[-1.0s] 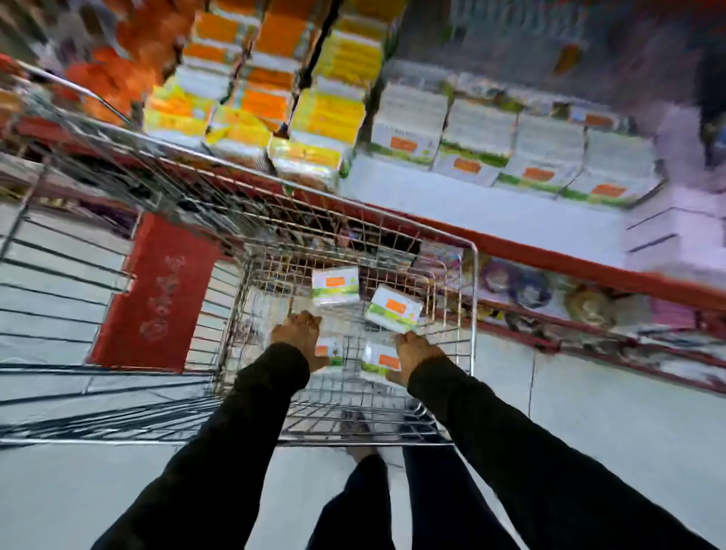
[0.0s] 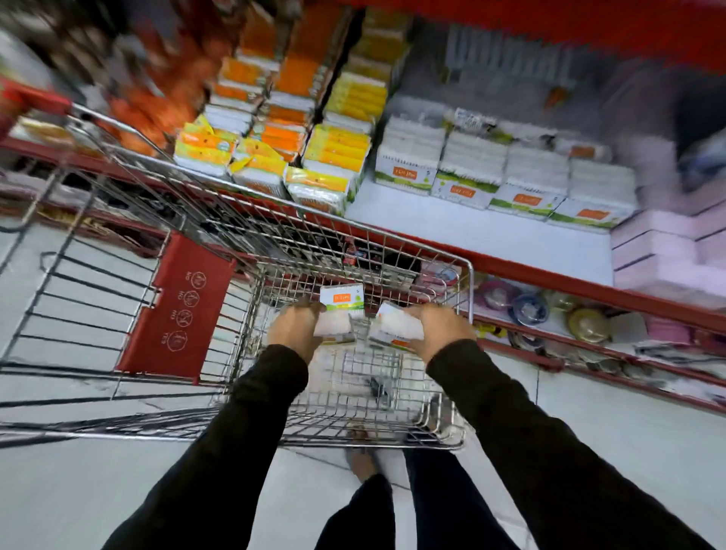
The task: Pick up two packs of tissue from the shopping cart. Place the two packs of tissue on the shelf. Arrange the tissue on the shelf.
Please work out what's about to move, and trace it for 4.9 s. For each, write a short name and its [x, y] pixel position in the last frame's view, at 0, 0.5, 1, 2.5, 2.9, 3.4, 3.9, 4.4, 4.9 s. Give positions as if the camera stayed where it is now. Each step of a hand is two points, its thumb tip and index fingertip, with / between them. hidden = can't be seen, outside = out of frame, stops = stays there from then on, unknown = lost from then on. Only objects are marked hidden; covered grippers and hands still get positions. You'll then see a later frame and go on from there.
white tissue pack with green and orange label: [332, 325] [410, 200] [410, 207] [399, 203] stops
white tissue pack with green and orange label: [397, 327] [475, 211] [460, 212] [470, 214] stops
white tissue pack with green and orange label: [341, 298] [341, 298] [341, 298] [357, 290] [519, 254] [577, 226] [576, 219] [549, 216] [548, 199]
white tissue pack with green and orange label: [398, 323] [398, 323] [398, 323] [418, 303] [605, 260] [623, 236] [612, 240] [597, 238] [597, 220]
left hand: [321, 336]/[322, 309] [380, 200]/[404, 169] [399, 217]/[411, 182] [342, 298]/[339, 279] [493, 256]/[504, 222] [548, 219]/[566, 199] [582, 225]/[561, 200] [533, 193]/[522, 227] [524, 185]/[513, 217]
right hand: [414, 341]/[403, 318] [501, 221]/[489, 190] [464, 225]/[468, 194] [439, 313]/[423, 288] [640, 272]/[620, 234] [653, 239]/[633, 212] [609, 233]/[626, 225] [628, 231]/[598, 239] [632, 211]/[590, 230]

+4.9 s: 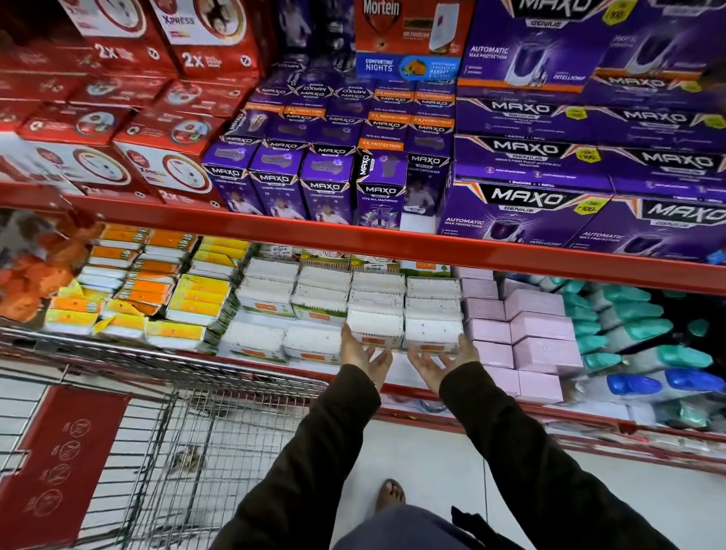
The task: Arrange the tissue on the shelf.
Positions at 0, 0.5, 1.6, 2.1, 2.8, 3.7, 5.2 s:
white tissue pack with green and orange label: [253, 340] [253, 340] [255, 325] [263, 313] [255, 313] stops
white tissue pack with green and orange label: [312, 344] [316, 336] [311, 321] stops
left hand: [349, 320]/[361, 339] [289, 328]/[304, 346] [221, 318]/[251, 324] [251, 295]/[235, 315] [307, 305]/[304, 274] [366, 311]/[355, 276] [268, 331]/[247, 274]
right hand: [449, 329]/[430, 342] [398, 326]/[383, 340] [329, 316]/[320, 334] [325, 323]/[306, 336] [335, 309]/[346, 276] [407, 311]/[429, 283] [308, 335]/[331, 279]

